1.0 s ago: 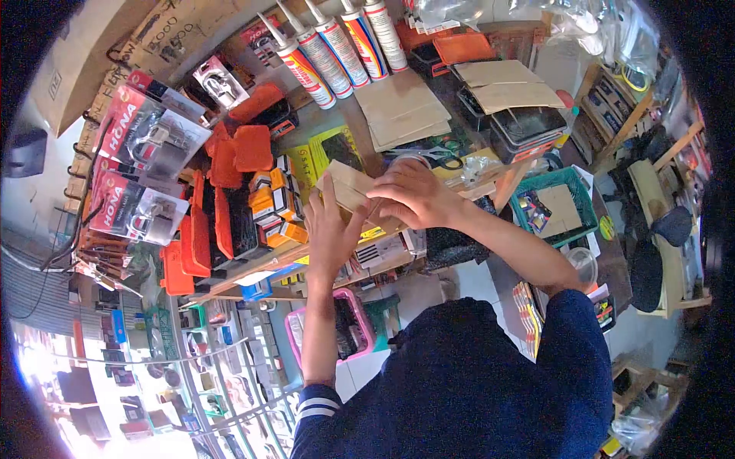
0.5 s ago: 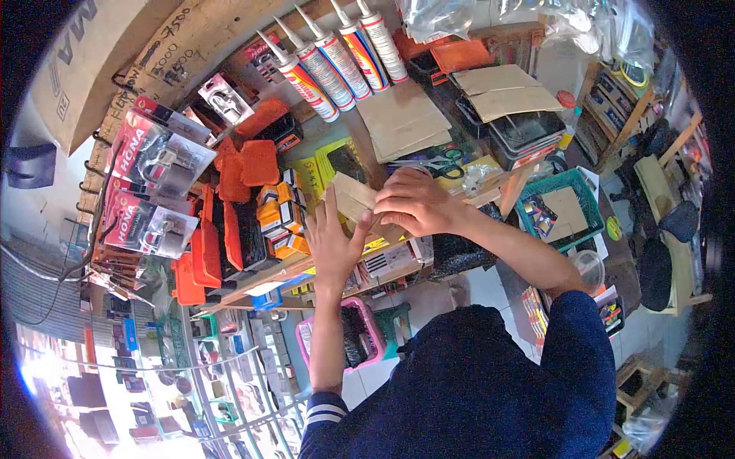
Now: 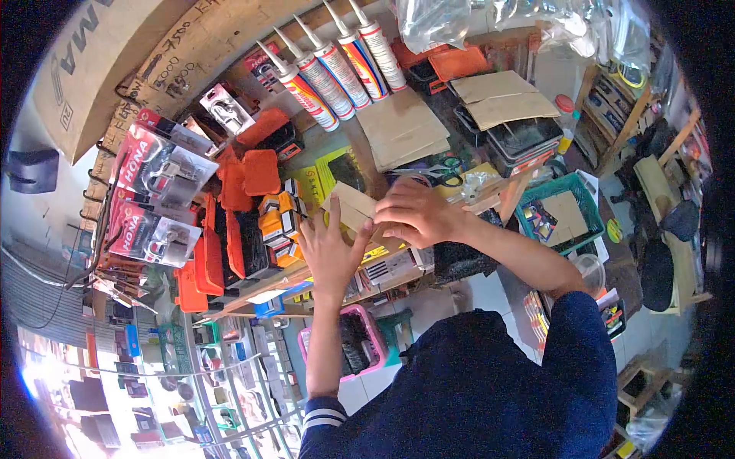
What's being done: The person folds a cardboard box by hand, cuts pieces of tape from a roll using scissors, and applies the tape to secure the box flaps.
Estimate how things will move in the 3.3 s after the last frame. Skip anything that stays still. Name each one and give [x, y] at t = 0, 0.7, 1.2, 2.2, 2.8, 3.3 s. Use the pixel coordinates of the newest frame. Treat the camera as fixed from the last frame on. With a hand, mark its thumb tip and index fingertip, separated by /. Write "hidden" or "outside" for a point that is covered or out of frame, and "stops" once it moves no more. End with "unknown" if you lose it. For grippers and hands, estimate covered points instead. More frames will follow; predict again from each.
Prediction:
small brown cardboard box: [355, 211] [357, 213] [366, 217] [331, 216] [329, 215] [337, 211]
roll of tape: [410, 186] [410, 186] [410, 186] [380, 190] stops
left hand: [371, 224]/[331, 196] [372, 226]/[332, 195] [377, 232]/[331, 198] [314, 263]/[278, 238] [354, 225]/[342, 215] [352, 212]/[342, 200]
right hand: [389, 229]/[385, 224] [385, 225]/[383, 221] [404, 228]/[406, 213] [372, 216]/[374, 173] [368, 217]/[359, 170] [375, 212]/[363, 169]

